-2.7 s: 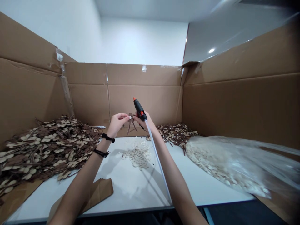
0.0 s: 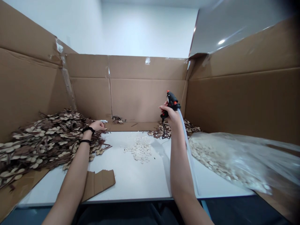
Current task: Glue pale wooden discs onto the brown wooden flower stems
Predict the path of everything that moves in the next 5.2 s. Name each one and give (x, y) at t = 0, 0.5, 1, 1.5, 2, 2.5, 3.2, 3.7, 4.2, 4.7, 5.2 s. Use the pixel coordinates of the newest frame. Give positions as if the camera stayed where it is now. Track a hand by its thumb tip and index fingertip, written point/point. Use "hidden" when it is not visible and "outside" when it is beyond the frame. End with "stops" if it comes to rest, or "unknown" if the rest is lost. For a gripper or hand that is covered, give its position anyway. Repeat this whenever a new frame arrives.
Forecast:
black and orange hot glue gun: (172, 103) (157, 100) (148, 104) (153, 101) (153, 101) (145, 107) (144, 107) (148, 104) (145, 105) (151, 104) (151, 103)
brown wooden flower stem: (105, 129) (124, 114) (125, 108) (125, 108) (126, 107) (127, 107) (127, 107) (128, 108) (134, 113) (138, 111) (137, 110)
left hand: (107, 129)/(103, 127) (122, 110)/(125, 112) (124, 107)/(127, 107) (125, 105)/(125, 108) (125, 106)/(124, 106) (127, 106)/(127, 107) (127, 106)/(127, 107) (128, 106)/(127, 107) (133, 111)/(133, 113) (134, 131)/(133, 132) (130, 142)/(127, 143)
right hand: (162, 107)/(165, 104) (147, 108)/(148, 100) (140, 112)/(140, 105) (145, 109)/(142, 100) (146, 101)/(145, 104) (146, 101)/(144, 115) (145, 101)/(145, 113) (143, 104)/(145, 112) (138, 112)/(140, 112) (143, 110)/(146, 109) (143, 110)/(145, 109)

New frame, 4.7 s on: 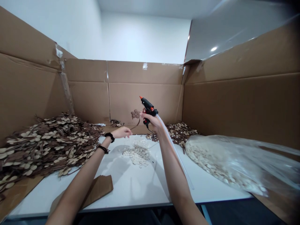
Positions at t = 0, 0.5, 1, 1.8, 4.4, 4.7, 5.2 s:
black and orange hot glue gun: (149, 108) (148, 107) (147, 108) (144, 109) (180, 112) (164, 106) (142, 111)
brown wooden flower stem: hidden hidden hidden hidden hidden (114, 131) (121, 115)
left hand: (133, 134)/(131, 136) (128, 146)/(125, 147) (132, 118)/(129, 120) (133, 117)/(130, 120) (109, 143)/(105, 141) (118, 131)/(115, 131) (124, 115)/(121, 114)
right hand: (140, 114)/(143, 113) (140, 113)/(143, 113) (140, 114)/(143, 113) (137, 116)/(139, 115) (171, 109)/(174, 113) (164, 103)/(160, 111) (145, 106)/(140, 117)

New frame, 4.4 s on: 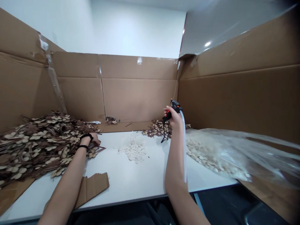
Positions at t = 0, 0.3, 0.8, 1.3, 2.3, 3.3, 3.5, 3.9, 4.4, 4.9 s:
black and orange hot glue gun: (174, 108) (159, 101) (136, 107) (134, 109) (134, 110) (142, 101) (134, 103) (138, 101) (146, 100) (144, 101)
brown wooden flower stem: hidden (109, 128) (116, 112) (114, 110) (117, 111) (119, 109) (123, 111) (126, 109) (132, 107) (131, 109)
left hand: (104, 141)/(100, 139) (113, 128)/(110, 129) (118, 111)/(115, 110) (114, 109)/(115, 112) (117, 107)/(115, 116) (119, 109)/(118, 110) (124, 110)/(124, 110) (124, 107)/(125, 108) (130, 134)/(129, 133) (128, 140)/(125, 139)
right hand: (166, 105)/(169, 108) (158, 98)/(155, 106) (139, 101)/(135, 113) (136, 102)/(133, 115) (136, 102)/(137, 116) (133, 106)/(133, 107) (127, 112)/(129, 110) (129, 110)/(132, 109) (135, 106)/(138, 105) (135, 107)/(138, 107)

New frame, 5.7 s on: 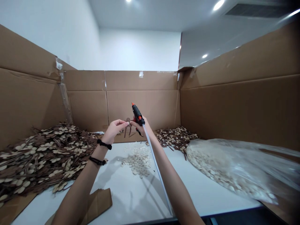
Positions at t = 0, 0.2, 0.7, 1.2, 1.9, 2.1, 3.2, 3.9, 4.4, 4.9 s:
black and orange hot glue gun: (137, 114) (137, 115) (137, 114) (139, 113) (138, 113) (140, 112) (141, 112) (175, 125) (161, 112) (138, 119)
brown wooden flower stem: hidden hidden hidden hidden hidden hidden hidden hidden (117, 143) (122, 123)
brown wooden flower stem: hidden hidden hidden hidden hidden hidden hidden hidden (117, 146) (112, 176)
left hand: (129, 123)/(127, 126) (130, 122)/(126, 126) (129, 122)/(121, 121) (128, 121)/(127, 119) (129, 121)/(129, 122) (129, 121)/(129, 122) (102, 112)/(102, 114) (109, 148)/(106, 144) (119, 144)/(117, 143) (122, 124)/(124, 123)
right hand: (130, 122)/(134, 121) (130, 122)/(134, 121) (130, 122)/(134, 121) (131, 121)/(135, 119) (130, 121)/(134, 120) (132, 120)/(135, 119) (133, 120)/(135, 120) (172, 117)/(175, 122) (158, 109)/(156, 116) (139, 115)/(136, 127)

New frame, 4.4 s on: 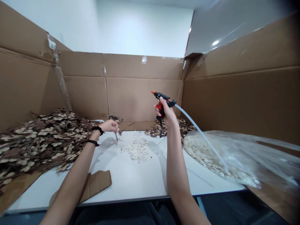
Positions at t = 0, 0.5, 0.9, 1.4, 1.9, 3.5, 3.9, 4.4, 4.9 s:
black and orange hot glue gun: (163, 101) (140, 106) (138, 107) (141, 108) (140, 107) (147, 103) (146, 102) (144, 103) (142, 103)
brown wooden flower stem: (116, 130) (122, 110) (122, 108) (124, 108) (124, 108) (135, 112) (134, 111) (132, 111) (131, 112)
brown wooden flower stem: (117, 134) (112, 159) (102, 168) stops
left hand: (119, 131)/(116, 130) (123, 112)/(125, 111) (122, 110)/(122, 106) (123, 108)/(124, 107) (123, 109)/(123, 108) (130, 139)/(126, 140) (128, 139)/(125, 139) (128, 110)/(126, 112) (128, 109)/(125, 111)
right hand: (160, 97)/(158, 104) (141, 102)/(136, 115) (140, 102)/(138, 115) (142, 102)/(142, 115) (141, 102)/(144, 115) (139, 109)/(142, 108) (138, 109)/(141, 107) (136, 109)/(139, 109) (134, 110)/(137, 110)

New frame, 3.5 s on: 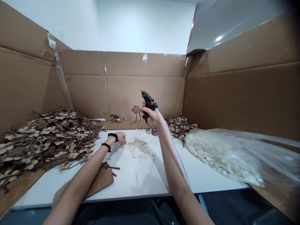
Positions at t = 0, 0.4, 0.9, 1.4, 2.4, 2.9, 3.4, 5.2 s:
black and orange hot glue gun: (149, 101) (147, 100) (145, 101) (143, 101) (145, 101) (143, 101) (142, 101) (168, 106)
pale wooden disc: hidden hidden (127, 109) (129, 108) (133, 109) (132, 109) (131, 111) hidden
left hand: (131, 138)/(128, 139) (130, 137)/(127, 137) (129, 108)/(127, 110) (129, 107)/(127, 110) (128, 107)/(132, 108) (132, 108)/(128, 114) (132, 109)/(127, 114) (115, 101)/(114, 106)
right hand: (140, 107)/(143, 106) (139, 107)/(142, 106) (137, 107)/(140, 107) (135, 109)/(138, 108) (137, 107)/(139, 106) (135, 108)/(138, 108) (134, 109)/(137, 108) (160, 106)/(162, 106)

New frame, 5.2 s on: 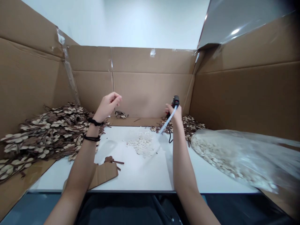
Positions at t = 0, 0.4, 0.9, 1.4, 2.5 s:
black and orange hot glue gun: (175, 104) (109, 141) (107, 148) (144, 102) (145, 104)
brown wooden flower stem: (109, 160) (109, 160) (112, 156) (132, 110) (127, 104)
left hand: (122, 97)/(121, 102) (102, 79)/(100, 88) (112, 88)/(118, 99) (132, 104)/(129, 104) (128, 100)/(129, 103)
right hand: (166, 104)/(169, 104) (113, 152)/(112, 145) (112, 158)/(109, 154) (134, 108)/(137, 108) (147, 100)/(147, 115)

